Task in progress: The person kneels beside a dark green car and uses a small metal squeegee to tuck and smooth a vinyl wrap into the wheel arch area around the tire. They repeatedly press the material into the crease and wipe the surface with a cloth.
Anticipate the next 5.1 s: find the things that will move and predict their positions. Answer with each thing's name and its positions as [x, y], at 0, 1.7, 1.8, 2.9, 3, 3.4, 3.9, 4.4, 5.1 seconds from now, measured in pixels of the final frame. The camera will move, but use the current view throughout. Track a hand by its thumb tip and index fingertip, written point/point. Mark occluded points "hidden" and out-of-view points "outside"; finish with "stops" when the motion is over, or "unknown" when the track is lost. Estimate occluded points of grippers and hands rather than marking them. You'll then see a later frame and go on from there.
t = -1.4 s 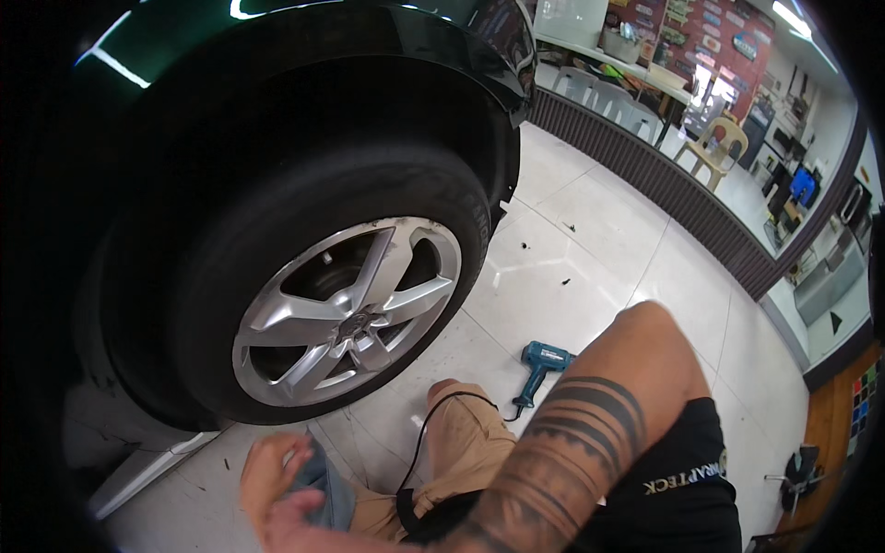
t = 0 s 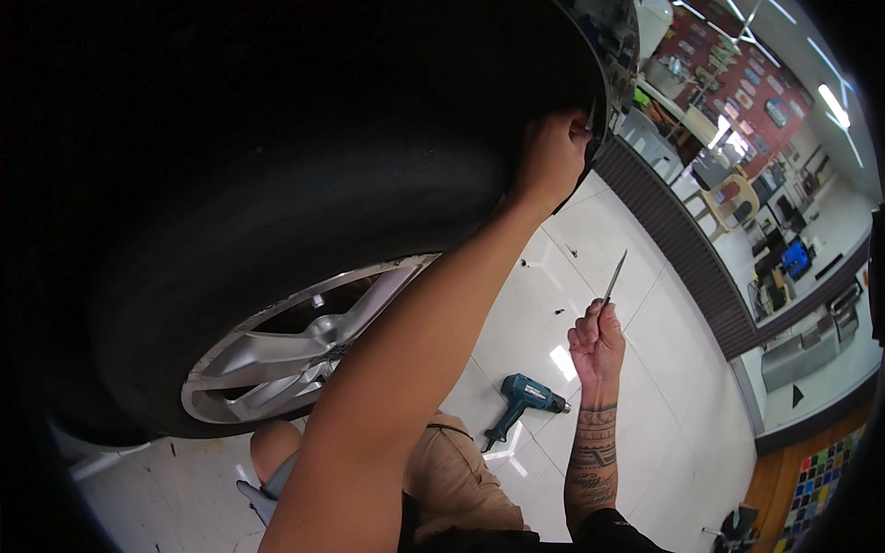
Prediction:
slim metal utility knife: [611, 286] hidden hidden hidden hidden hidden hidden hidden [583, 190]
right hand: [606, 308]/[593, 309] [583, 180]/[584, 167] [583, 179]/[584, 166] [571, 173]/[581, 162] [568, 172]/[580, 163] [561, 164]/[577, 157] [564, 160]/[578, 156] [574, 189]/[576, 181] [588, 187]/[582, 165]

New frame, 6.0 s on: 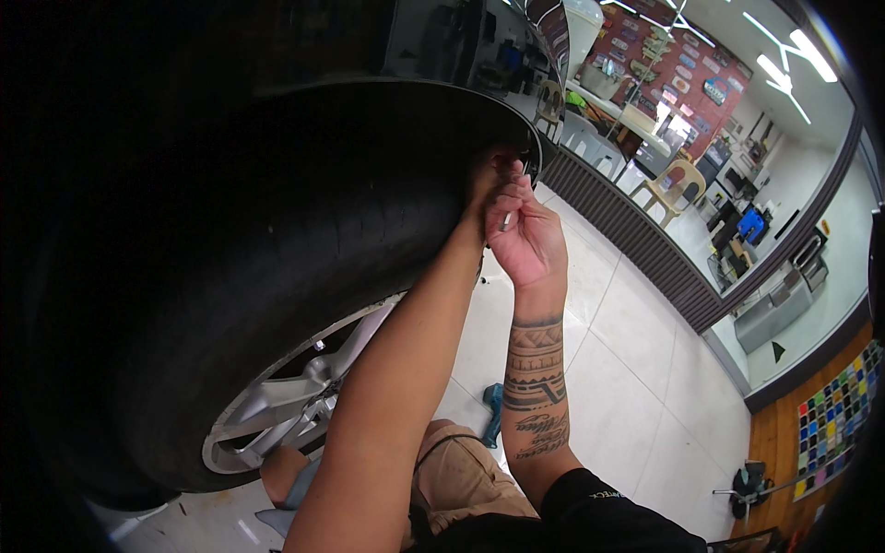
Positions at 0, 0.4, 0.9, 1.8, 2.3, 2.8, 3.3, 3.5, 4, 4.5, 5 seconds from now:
slim metal utility knife: [514, 200] [479, 176] [581, 265] [602, 274] [607, 288] [593, 286] [548, 302] [514, 318] [466, 390] [326, 479] [159, 495]
left hand: [510, 158]/[505, 140] [501, 179]/[493, 162] [506, 160]/[477, 142] [536, 145]/[498, 112] [564, 129]/[472, 93] [557, 137]/[493, 98] outside outside outside/[205, 547] unknown
right hand: [530, 176]/[522, 163] [501, 157]/[491, 138] [589, 268]/[578, 256] [609, 277]/[602, 266] [614, 286]/[608, 277] [598, 289]/[589, 275] [554, 307]/[540, 297] [521, 324]/[505, 315] [467, 397]/[455, 397] [336, 483]/[322, 480] [183, 507]/[167, 486]

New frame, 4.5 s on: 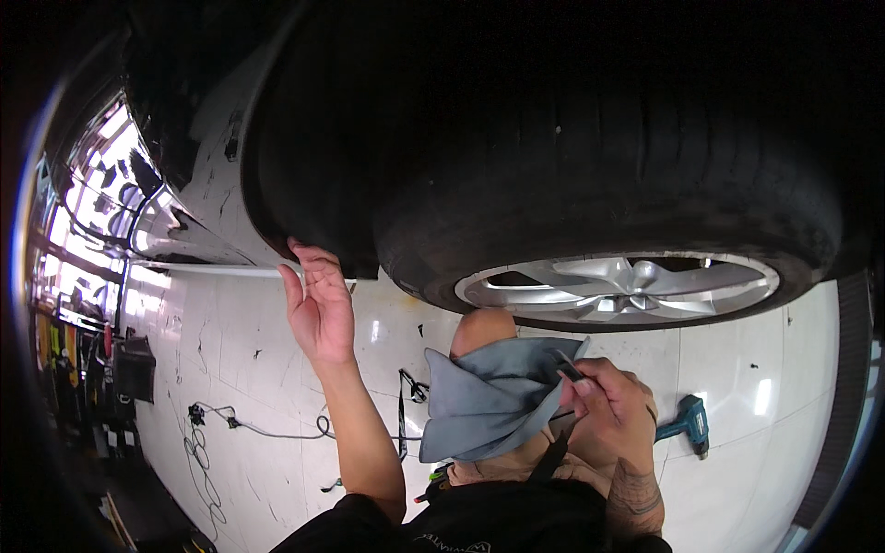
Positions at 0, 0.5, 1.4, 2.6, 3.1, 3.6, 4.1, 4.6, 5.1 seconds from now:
slim metal utility knife: [574, 373] [384, 279] [452, 329] [443, 310] [463, 306] [467, 303] [466, 305] [479, 312] [522, 321]
left hand: [277, 270]/[287, 241] [295, 254]/[297, 213] [367, 273]/[372, 263] [279, 220]/[265, 193] [275, 212]/[258, 185] [269, 217]/[258, 194] [259, 224]/[259, 201] [240, 241]/[250, 206] [269, 249]/[277, 234]
right hand: [579, 384]/[568, 372] [406, 306]/[403, 276] [464, 340]/[462, 328] [466, 332]/[461, 307] [492, 326]/[483, 303] [494, 324]/[488, 301] [493, 324]/[485, 303] [502, 340]/[498, 312] [545, 349]/[540, 319]

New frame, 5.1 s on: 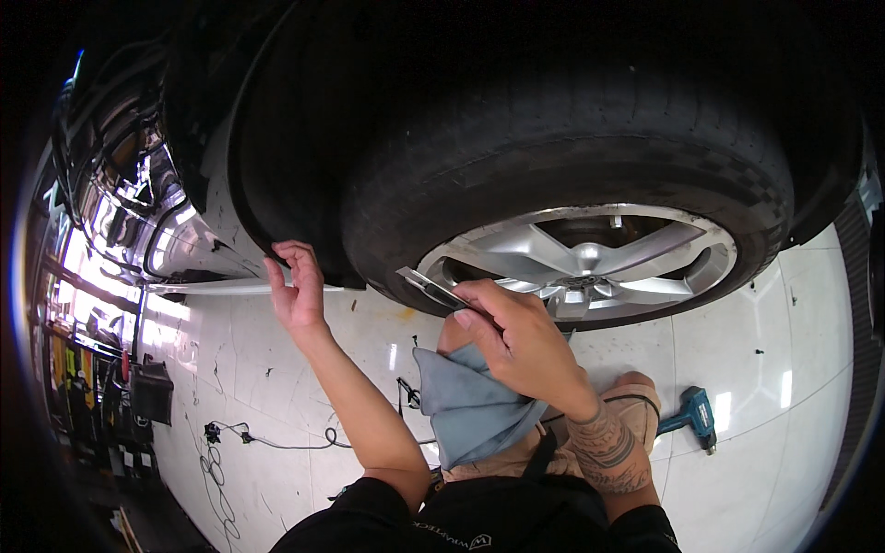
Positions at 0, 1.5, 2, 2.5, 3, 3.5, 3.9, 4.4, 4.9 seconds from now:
slim metal utility knife: [441, 293] [243, 186] [239, 185] [258, 162] [266, 152] [267, 152] [273, 145] [256, 150] [240, 190]
left hand: [264, 258]/[271, 247] [428, 356]/[425, 342] stops
right hand: [464, 317]/[459, 293] [251, 200]/[246, 183] [249, 198]/[242, 180] [257, 183]/[253, 158] [264, 173]/[260, 149] [264, 173]/[262, 153] [267, 164]/[264, 148] [255, 169]/[256, 154] [242, 217]/[241, 192]

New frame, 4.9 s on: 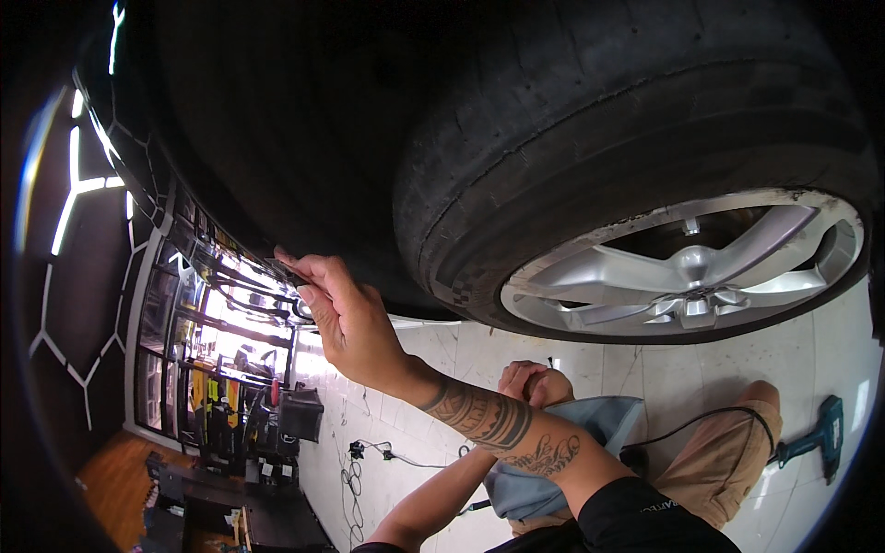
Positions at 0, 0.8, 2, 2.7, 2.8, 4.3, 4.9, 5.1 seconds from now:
slim metal utility knife: [295, 274] [314, 233] [327, 241] [305, 243] [305, 245] [322, 226] [280, 240] [277, 237]
right hand: [300, 294]/[296, 274] [313, 248]/[307, 239] [320, 248]/[329, 259] [288, 260]/[290, 249] [287, 259]/[289, 248] [324, 265]/[308, 217] [312, 275]/[289, 228] [310, 275]/[289, 227]

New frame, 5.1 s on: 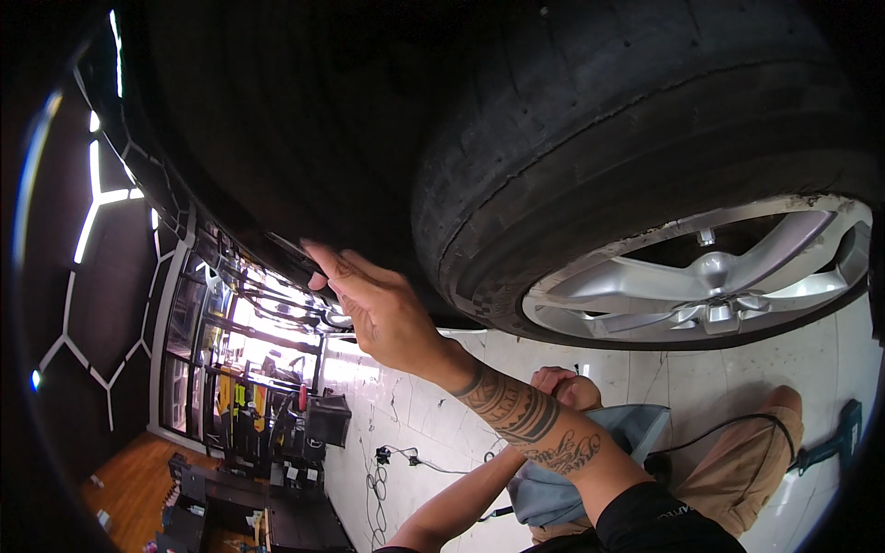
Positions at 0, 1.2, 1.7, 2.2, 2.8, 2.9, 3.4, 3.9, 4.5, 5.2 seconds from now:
slim metal utility knife: [300, 253] [296, 247] [298, 254] [301, 247] [306, 251] [307, 251] [315, 259] [333, 270] [360, 289] [387, 300]
left hand: [572, 390]/[571, 376] [573, 387]/[572, 377] [572, 389]/[572, 378] [572, 400]/[569, 382] [564, 393]/[569, 380] [564, 393]/[568, 379] [566, 394]/[568, 381] [566, 395]/[569, 382] [578, 403]/[571, 383] [580, 406]/[574, 389]
right hand: [333, 289]/[311, 243] [326, 277]/[314, 244] [327, 283]/[313, 251] [337, 273]/[315, 246] [334, 275]/[311, 245] [336, 276]/[312, 244] [343, 283]/[320, 252] [361, 289]/[339, 267] [388, 303]/[369, 287] [411, 311]/[399, 296]

